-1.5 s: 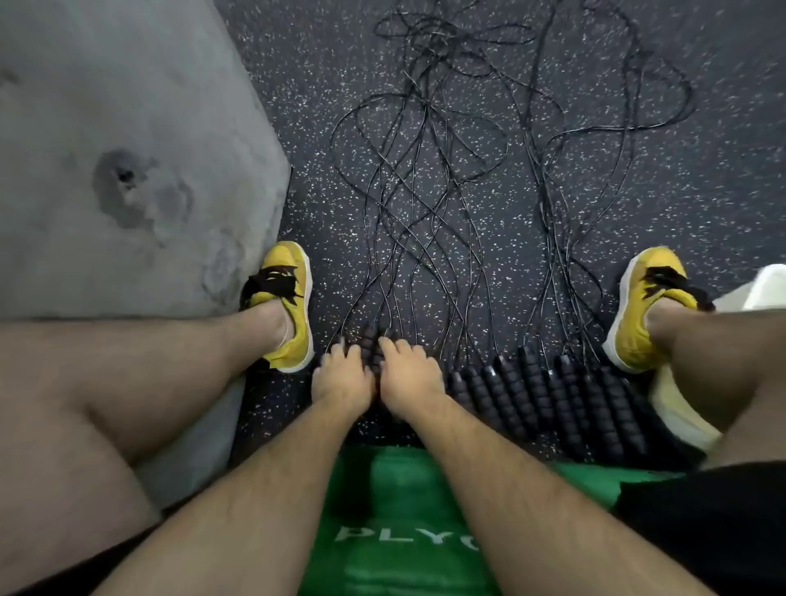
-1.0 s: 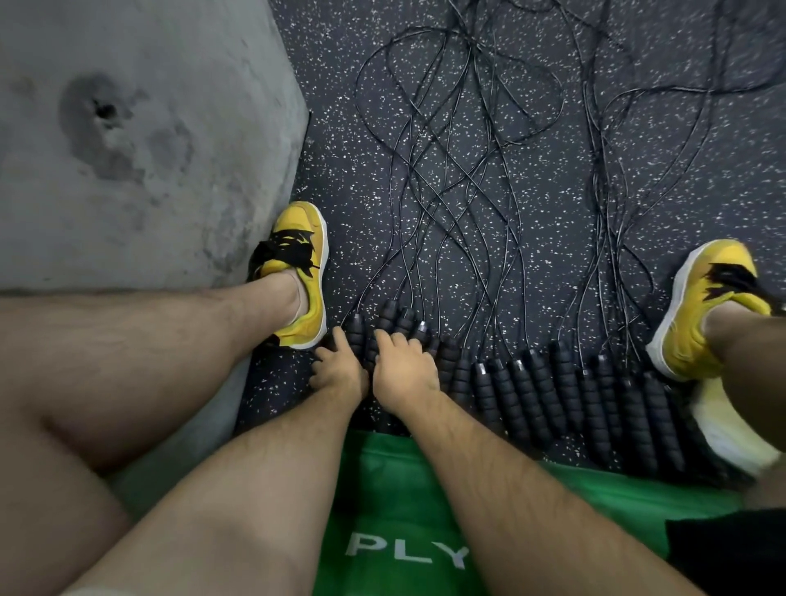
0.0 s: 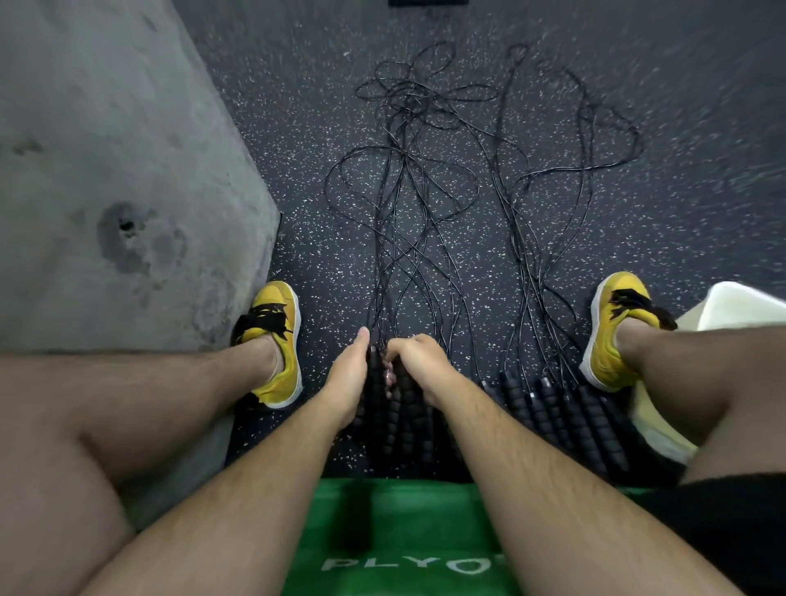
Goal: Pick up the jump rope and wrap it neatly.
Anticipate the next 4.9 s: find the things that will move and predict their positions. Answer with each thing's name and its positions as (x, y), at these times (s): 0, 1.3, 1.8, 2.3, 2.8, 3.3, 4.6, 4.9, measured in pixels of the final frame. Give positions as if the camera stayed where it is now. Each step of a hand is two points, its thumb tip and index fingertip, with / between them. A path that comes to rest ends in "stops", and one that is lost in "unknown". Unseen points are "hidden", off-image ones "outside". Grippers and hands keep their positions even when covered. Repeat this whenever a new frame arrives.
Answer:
left hand: (372, 333)/(391, 361) (378, 384)/(362, 372) (421, 400)/(418, 384) (434, 400)/(422, 391) (432, 389)/(426, 383) (374, 339)/(368, 327) (372, 302)/(373, 302) (375, 303)/(377, 302)
right hand: (388, 361)/(389, 362) (394, 412)/(382, 383) (454, 407)/(450, 398) (461, 413)/(458, 397) (436, 393)/(439, 383) (396, 357)/(390, 337) (400, 290)/(390, 284) (393, 283)/(385, 273)

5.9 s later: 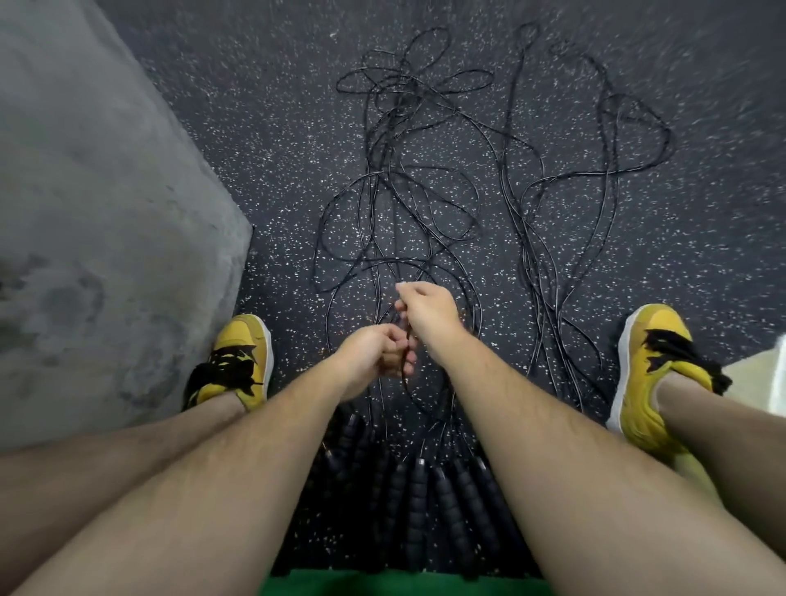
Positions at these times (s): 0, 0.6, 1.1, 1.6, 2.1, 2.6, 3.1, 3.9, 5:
black jump rope with foam handles: (407, 329) (404, 329) (422, 373) (410, 387) (412, 392) (372, 360) (410, 384) (502, 375) (512, 426)
left hand: (396, 353)/(410, 351) (398, 314)/(407, 303) (395, 337)/(409, 340) (400, 380)/(420, 380) (399, 419)/(404, 413) (357, 381)/(365, 384) (405, 332)/(423, 345) (454, 121)/(494, 143) outside
right hand: (402, 287)/(394, 303) (407, 322)/(402, 338) (410, 352)/(399, 364) (436, 376)/(424, 389) (403, 337)/(409, 324) (389, 323)/(395, 327) (419, 363)/(409, 365) (471, 225)/(452, 276) (489, 182)/(506, 217)

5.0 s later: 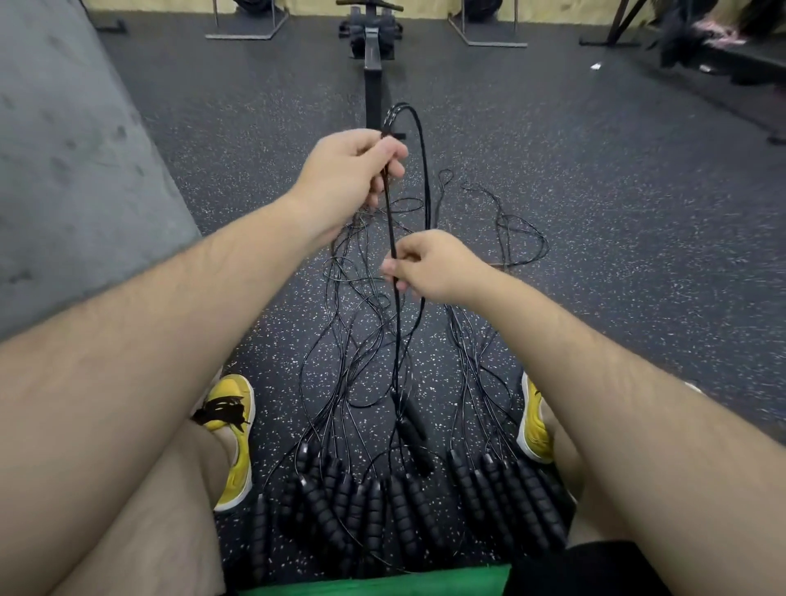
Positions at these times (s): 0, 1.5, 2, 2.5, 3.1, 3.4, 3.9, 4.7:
black jump rope with foam handles: (403, 369) (373, 306) (370, 299) (365, 293) (358, 258) (352, 246) (367, 239) (384, 229)
left hand: (387, 146)/(404, 157) (378, 260)/(382, 261) (373, 185)/(377, 203) (371, 198)/(359, 187) (383, 220)/(381, 183) (366, 189)/(353, 178) (385, 280)/(372, 190) (397, 263)/(381, 201)
right hand: (385, 263)/(395, 278) (381, 195)/(393, 215) (362, 255)/(366, 259) (366, 227)/(378, 239) (389, 188)/(383, 203) (330, 287)/(363, 207) (371, 271)/(367, 198) (406, 257)/(406, 210)

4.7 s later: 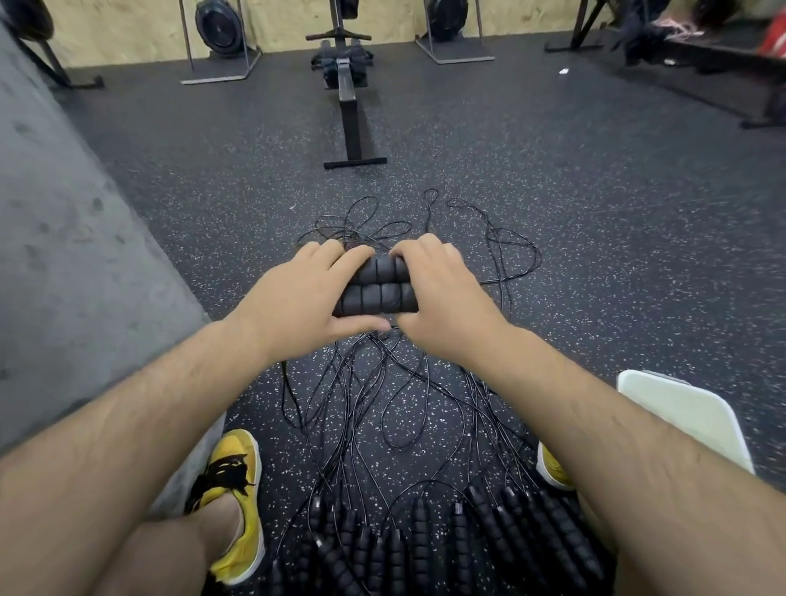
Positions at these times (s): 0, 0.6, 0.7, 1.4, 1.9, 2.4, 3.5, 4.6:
black jump rope with foam handles: (375, 285) (391, 272) (387, 267) (360, 264) (327, 278) (339, 280) (358, 285) (349, 323)
left hand: (391, 323)/(368, 255) (407, 303)/(379, 239) (402, 300)/(375, 224) (367, 292)/(367, 212) (320, 306)/(336, 240) (340, 311)/(347, 244) (362, 317)/(354, 255) (352, 349)/(348, 301)
right hand: (400, 310)/(395, 262) (401, 298)/(410, 264) (394, 294)/(404, 260) (252, 349)/(241, 346) (384, 269)/(390, 292) (373, 286)/(388, 280) (398, 279)/(384, 274) (387, 268)/(391, 272)

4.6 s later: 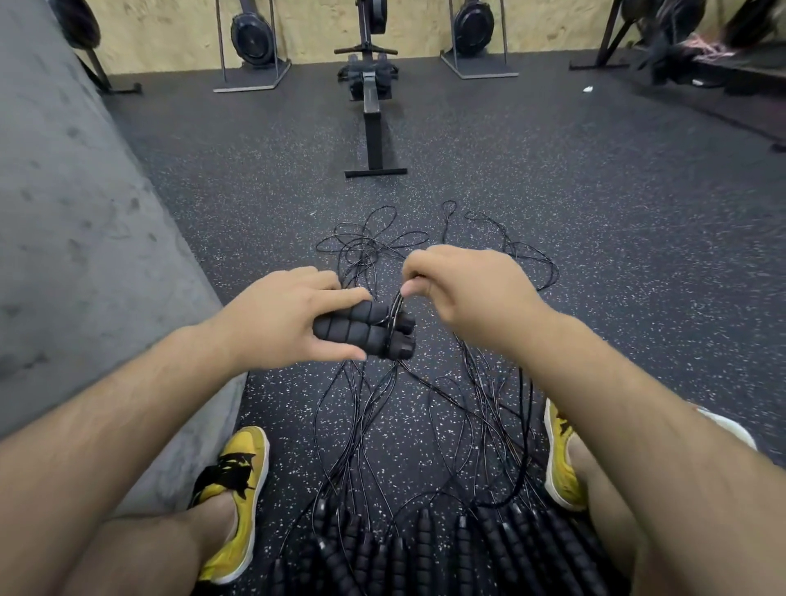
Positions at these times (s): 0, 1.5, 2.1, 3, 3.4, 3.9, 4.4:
black jump rope with foam handles: (366, 328) (395, 341) (359, 276) (409, 315) (383, 283) (382, 281) (360, 290)
left hand: (367, 353)/(365, 306) (395, 369)/(400, 304) (357, 304)/(351, 246) (396, 350)/(406, 278) (377, 321)/(370, 253) (374, 317)/(369, 250) (354, 319)/(346, 264)
right hand: (406, 277)/(409, 280) (426, 280)/(425, 294) (364, 324)/(358, 354) (430, 276)/(428, 282) (394, 319)/(392, 340) (385, 309)/(377, 344) (369, 330)/(388, 353)

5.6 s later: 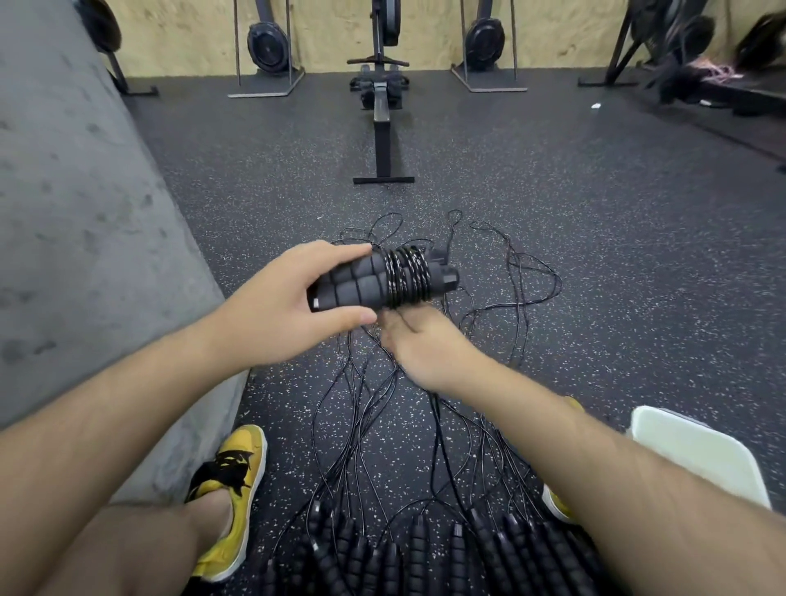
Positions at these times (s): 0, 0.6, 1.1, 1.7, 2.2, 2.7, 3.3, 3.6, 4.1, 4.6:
black jump rope with foam handles: (383, 280) (365, 309) (410, 295) (361, 286) (405, 333) (382, 262) (364, 244) (360, 240) (349, 226) (355, 234)
left hand: (373, 316)/(372, 251) (354, 342)/(364, 280) (397, 348)/(394, 274) (357, 326)/(345, 267) (386, 375)/(395, 302) (377, 297)/(351, 228) (357, 252)/(372, 201) (349, 238)/(362, 196) (330, 213)/(339, 169) (333, 221)/(346, 182)
right hand: (381, 313)/(376, 337) (386, 309)/(395, 317) (419, 313)/(408, 317) (355, 334)/(379, 363) (408, 271)/(416, 276) (368, 318)/(359, 329) (358, 289)/(367, 255) (378, 270)/(382, 215) (413, 288)/(389, 265) (389, 289)/(387, 310)

